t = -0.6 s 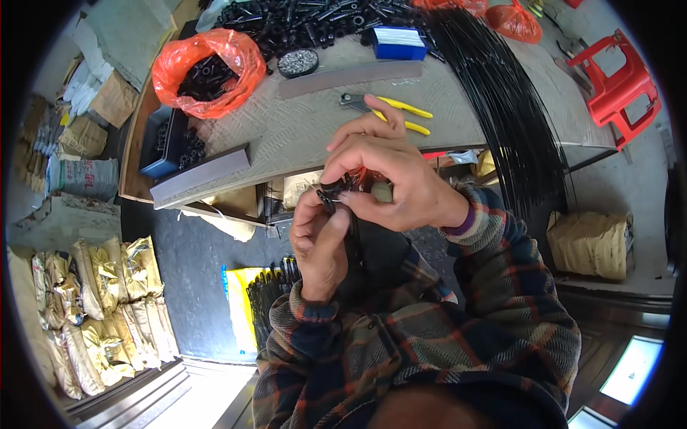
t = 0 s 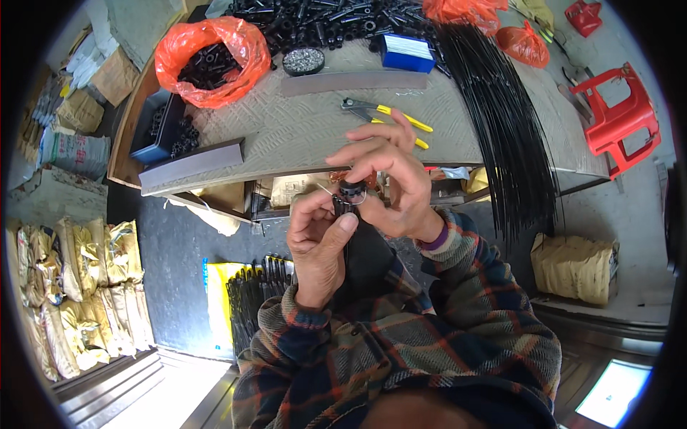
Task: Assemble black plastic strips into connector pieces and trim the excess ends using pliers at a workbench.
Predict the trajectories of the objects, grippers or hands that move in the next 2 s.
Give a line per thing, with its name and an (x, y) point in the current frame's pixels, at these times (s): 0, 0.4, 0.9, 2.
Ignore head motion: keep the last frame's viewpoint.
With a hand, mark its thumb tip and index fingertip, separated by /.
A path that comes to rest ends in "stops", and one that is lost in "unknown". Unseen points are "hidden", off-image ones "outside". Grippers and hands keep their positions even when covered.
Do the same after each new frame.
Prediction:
black round plastic connector: (352, 189) (364, 180) (338, 200) (318, 240)
bundle of black strips threaded on wire: (346, 219) (352, 207) (340, 225) (325, 253)
left hand: (352, 223)/(329, 190) (359, 219)/(342, 187) (339, 226)/(335, 196) (314, 254)/(311, 227)
right hand: (355, 195)/(356, 182) (363, 187)/(367, 173) (351, 195)/(335, 192) (337, 258)/(335, 234)

